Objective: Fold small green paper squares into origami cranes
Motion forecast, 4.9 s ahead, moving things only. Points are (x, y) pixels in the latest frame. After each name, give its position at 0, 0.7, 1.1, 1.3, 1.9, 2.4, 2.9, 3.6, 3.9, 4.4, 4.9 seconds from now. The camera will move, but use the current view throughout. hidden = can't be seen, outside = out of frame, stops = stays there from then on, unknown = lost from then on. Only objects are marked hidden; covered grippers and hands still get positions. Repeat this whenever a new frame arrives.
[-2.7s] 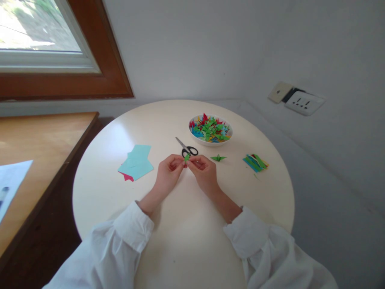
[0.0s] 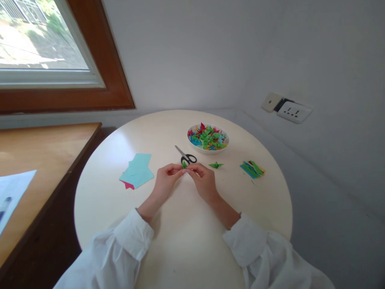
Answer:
small folded green paper: (185, 165) (184, 166) (183, 166) (183, 167) (184, 170) (184, 173) (184, 173) (184, 172) (184, 171) (183, 170) (178, 166)

